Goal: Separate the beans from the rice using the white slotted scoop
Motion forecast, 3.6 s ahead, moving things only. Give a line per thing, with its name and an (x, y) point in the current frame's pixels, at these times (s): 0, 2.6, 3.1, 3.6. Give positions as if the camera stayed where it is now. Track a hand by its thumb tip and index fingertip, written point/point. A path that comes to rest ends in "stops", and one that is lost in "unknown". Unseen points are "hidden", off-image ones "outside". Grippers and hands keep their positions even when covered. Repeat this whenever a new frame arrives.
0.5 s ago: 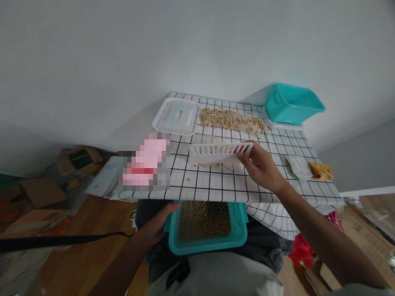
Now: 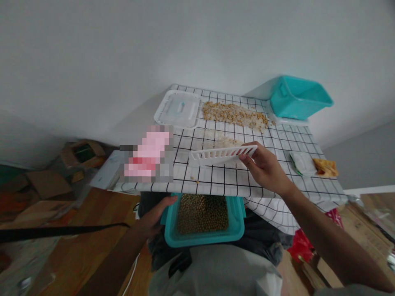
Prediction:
white slotted scoop: (222, 155) (239, 184) (227, 158) (234, 135)
right hand: (242, 157)/(237, 153) (255, 193)/(252, 185) (245, 165)/(241, 160) (252, 141)/(250, 139)

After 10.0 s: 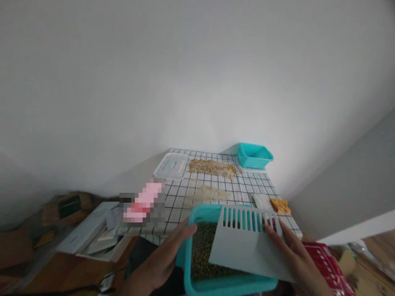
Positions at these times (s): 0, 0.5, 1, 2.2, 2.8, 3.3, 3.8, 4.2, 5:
white slotted scoop: (250, 242) (265, 190) (227, 173) (226, 183) (227, 186) (227, 190) (228, 196) (230, 200) (232, 207)
teal container with beans: (227, 251) (212, 266) (198, 280) (205, 272) (207, 273) (208, 272) stops
right hand: (271, 232)/(269, 220) (284, 183)/(276, 180) (235, 174)/(234, 169) (235, 183)/(233, 179) (236, 187)/(236, 184) (236, 190)/(236, 189) (237, 197)/(237, 195) (239, 201)/(240, 199) (241, 208)/(240, 204)

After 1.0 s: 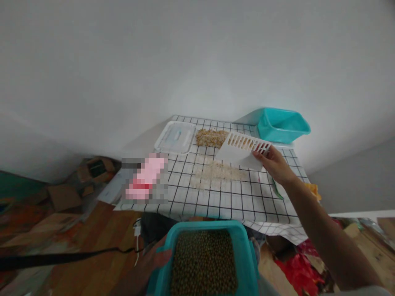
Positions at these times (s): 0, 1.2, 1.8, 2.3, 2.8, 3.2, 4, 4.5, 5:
white slotted scoop: (243, 150) (241, 163) (242, 166) (241, 171) (242, 179) (245, 183) (246, 191) (254, 175) (257, 186)
teal container with beans: (205, 263) (213, 249) (215, 250) (216, 249) (216, 248) (216, 248) (218, 247) stops
left hand: (171, 246)/(183, 232) (191, 228)/(198, 223) (192, 229)/(198, 225) (194, 226)/(200, 223) unknown
right hand: (256, 153)/(254, 145) (253, 164)/(251, 158) (254, 169)/(253, 165) (254, 173)/(254, 171) (255, 181)/(254, 178) (257, 187)/(257, 184) (258, 195)/(256, 189) (269, 181)/(269, 178) (268, 189)/(267, 184)

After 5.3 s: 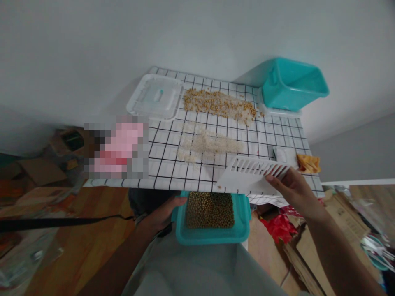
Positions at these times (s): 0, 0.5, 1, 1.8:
white slotted scoop: (253, 174) (249, 140) (253, 158) (247, 172)
right hand: (268, 177)/(266, 171) (264, 144)/(266, 141) (268, 162)/(268, 155) (263, 177)/(262, 170)

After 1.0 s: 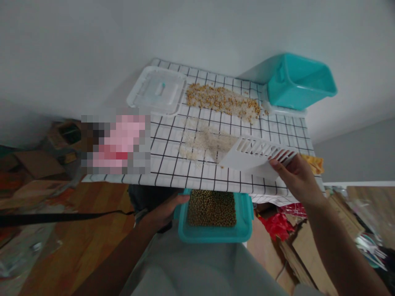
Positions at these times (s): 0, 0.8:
white slotted scoop: (257, 157) (251, 171)
right hand: (273, 162)/(272, 155) (267, 177)/(266, 169)

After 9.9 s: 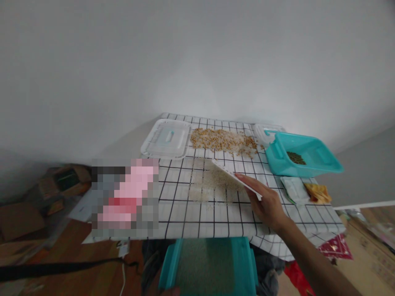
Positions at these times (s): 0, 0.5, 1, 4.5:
white slotted scoop: (236, 178) (231, 168) (229, 181) (208, 203)
pile of white rice: (215, 181) (215, 182) (215, 188) (210, 198)
right hand: (248, 191)/(238, 176) (243, 179)/(233, 167) (242, 186)/(232, 177) (219, 221)/(209, 204)

